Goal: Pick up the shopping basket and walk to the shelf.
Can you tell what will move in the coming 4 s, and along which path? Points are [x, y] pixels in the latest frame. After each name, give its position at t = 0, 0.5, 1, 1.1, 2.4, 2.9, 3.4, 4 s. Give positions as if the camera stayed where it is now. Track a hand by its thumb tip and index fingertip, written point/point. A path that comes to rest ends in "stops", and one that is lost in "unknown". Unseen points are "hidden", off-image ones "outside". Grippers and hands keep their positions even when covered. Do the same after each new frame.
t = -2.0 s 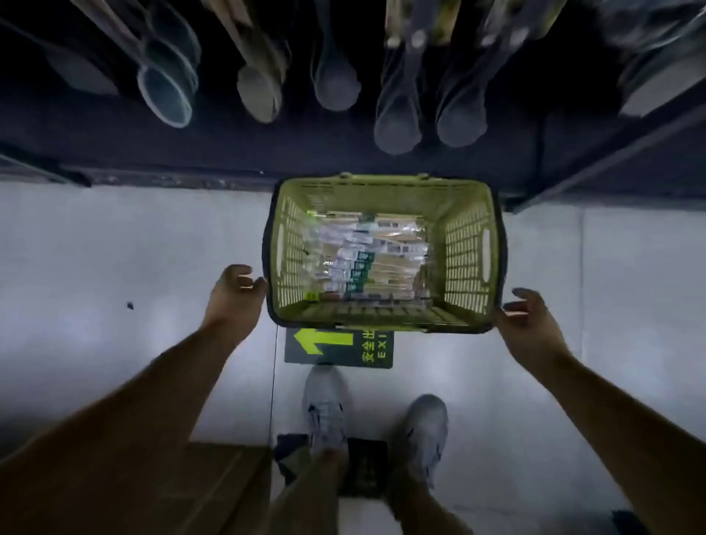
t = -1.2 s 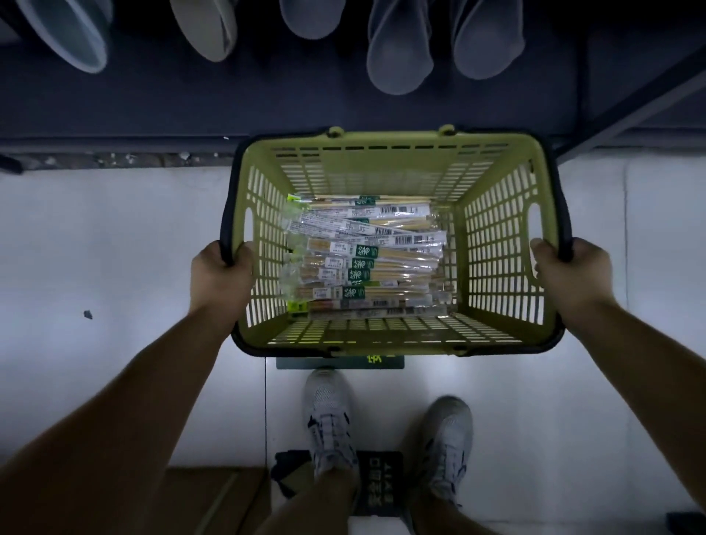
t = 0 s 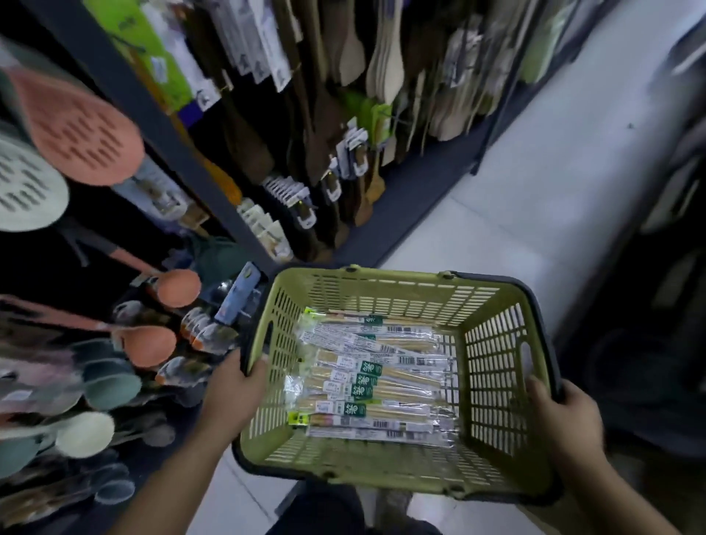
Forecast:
green shopping basket: [397, 381] [482, 250] [573, 154] [591, 137] outside outside outside outside
left hand: [264, 355]/[264, 360] [375, 203]/[375, 209] [471, 116]/[467, 122] [491, 99]/[479, 109] outside outside outside outside
right hand: [533, 375]/[530, 391] [615, 298]/[607, 309] [690, 205]/[684, 220] outside/[703, 196] outside outside outside outside

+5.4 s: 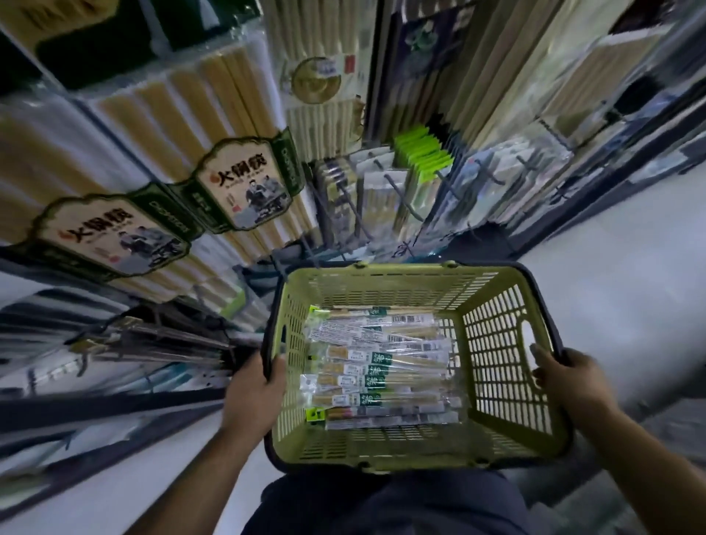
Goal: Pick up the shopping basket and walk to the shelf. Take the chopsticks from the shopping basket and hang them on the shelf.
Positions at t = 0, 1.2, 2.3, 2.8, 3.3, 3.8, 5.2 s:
green shopping basket: [414, 366] [384, 376] [382, 366] stops
bunch of chopstick packs: hidden hidden [365, 391] [365, 391] [363, 387] [336, 404] [335, 403]
left hand: [280, 352]/[277, 371] [321, 395]/[327, 413] [315, 397]/[318, 404] [314, 394]/[319, 401] [316, 395]/[312, 398] [331, 384]/[333, 382] [331, 382]/[331, 384]
right hand: [537, 346]/[539, 368] [435, 336]/[443, 346] [385, 379]/[386, 372] [375, 390]/[366, 373] [372, 379]/[364, 369] [341, 399]/[337, 393] [357, 369]/[356, 366]

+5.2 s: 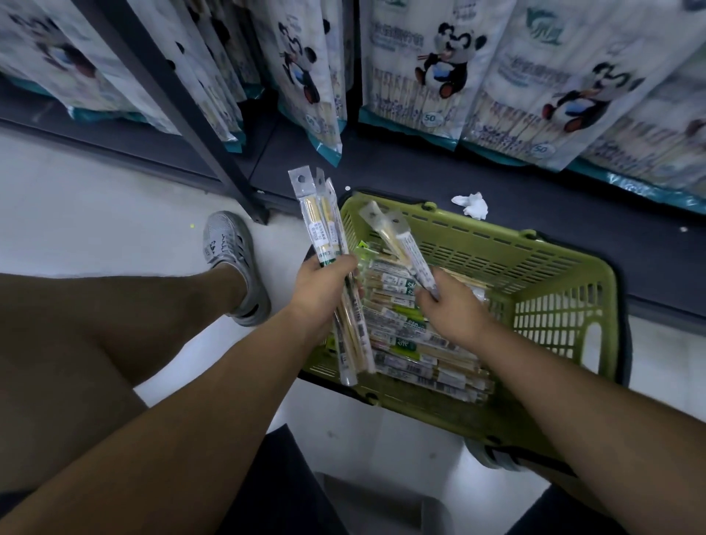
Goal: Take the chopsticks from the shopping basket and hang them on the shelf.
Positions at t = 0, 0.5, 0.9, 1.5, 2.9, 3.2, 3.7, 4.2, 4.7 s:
bunch of chopstick packs: [334, 270] [312, 274] [320, 255] [321, 254] [331, 262] [319, 260] [306, 263] [313, 264] [347, 221]
chopstick pack: hidden hidden hidden hidden hidden hidden hidden [416, 303] [421, 228]
left hand: [357, 256]/[354, 260] [325, 253]/[325, 258] [341, 246]/[338, 252] [344, 244]/[338, 247] [364, 240]/[358, 242] [354, 250]/[346, 246] [331, 249]/[327, 252] [335, 245]/[330, 246] [404, 201]/[368, 184]
right hand: [414, 285]/[416, 280] [380, 283]/[379, 282] [419, 296]/[423, 273] [429, 288]/[429, 279] [380, 257]/[376, 247] [352, 271]/[348, 257] [409, 334]/[416, 317] [420, 312]/[433, 317] [398, 224]/[415, 234]

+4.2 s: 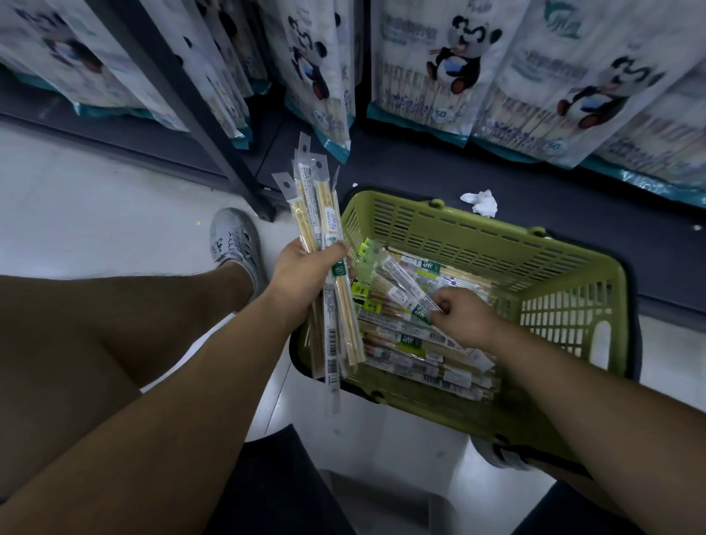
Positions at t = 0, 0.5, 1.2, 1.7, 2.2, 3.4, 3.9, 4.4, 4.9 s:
bunch of chopstick packs: [325, 265] [374, 230] outside outside hidden hidden hidden hidden hidden
chopstick pack: [425, 303] [439, 230] hidden hidden hidden hidden hidden hidden hidden
left hand: [345, 245]/[339, 246] [418, 202]/[381, 185] outside unknown
right hand: [429, 312]/[442, 317] [412, 226]/[431, 236] unknown

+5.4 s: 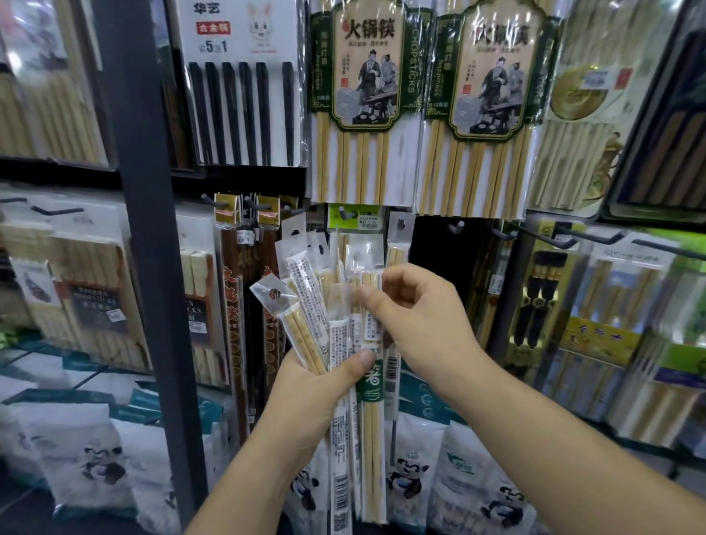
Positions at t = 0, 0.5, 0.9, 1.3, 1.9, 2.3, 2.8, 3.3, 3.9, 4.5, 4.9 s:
chopstick pack: [371, 381] [398, 348] [401, 350] [388, 307] [392, 287] hidden hidden hidden hidden hidden hidden
chopstick pack: [340, 414] [326, 409] [328, 411] [337, 413] [353, 416] [372, 360] [386, 347] [388, 317] hidden hidden hidden
chopstick pack: hidden hidden hidden hidden hidden hidden hidden [359, 340] [385, 339] stops
left hand: [371, 355]/[360, 319] [355, 349]/[341, 316] [361, 347]/[344, 320] [368, 351]/[355, 320] [351, 334]/[356, 317] [342, 339]/[343, 321] [332, 338]/[325, 313] [350, 342]/[344, 319] [342, 342]/[336, 314] [355, 347]/[347, 316] [353, 349]/[349, 316]
right hand: [359, 285]/[370, 295] [404, 235]/[394, 264] [404, 239]/[401, 274] [390, 276]/[402, 286] [355, 303]/[369, 300] [408, 235]/[389, 251] [407, 224]/[407, 257] [396, 254]/[398, 282] [412, 224]/[403, 255] [411, 221]/[405, 256] [412, 215]/[408, 256]

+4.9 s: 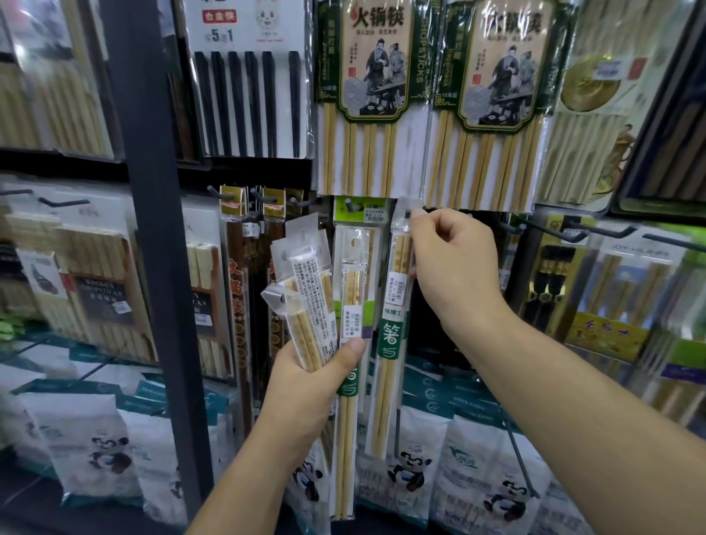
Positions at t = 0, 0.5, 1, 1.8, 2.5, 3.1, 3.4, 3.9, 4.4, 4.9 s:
chopstick pack: [390, 331] [387, 330] [389, 316] [389, 316] hidden hidden hidden hidden hidden hidden
chopstick pack: [350, 375] [348, 377] [362, 371] [400, 331] [392, 317] hidden hidden hidden hidden hidden
chopstick pack: hidden hidden hidden hidden [342, 395] [390, 334] [391, 343] [391, 306] [394, 319] [394, 319]
chopstick pack: hidden hidden hidden hidden hidden [323, 351] [326, 353] [335, 355] [360, 360] [373, 337]
left hand: [359, 342]/[355, 309] [359, 339]/[355, 307] [377, 349]/[370, 323] [358, 328]/[351, 355] [340, 313]/[364, 307] [327, 316]/[338, 343] [328, 319]/[341, 347] [335, 319]/[351, 333] [357, 326]/[370, 329] [336, 321]/[352, 316]
right hand: [419, 207]/[415, 249] [420, 219]/[418, 259] [391, 243]/[390, 279] [416, 223]/[421, 262] [331, 301]/[348, 307] [416, 217]/[408, 249] [415, 224]/[417, 263] [411, 226]/[416, 260] [391, 232]/[385, 256] [418, 212]/[409, 245]

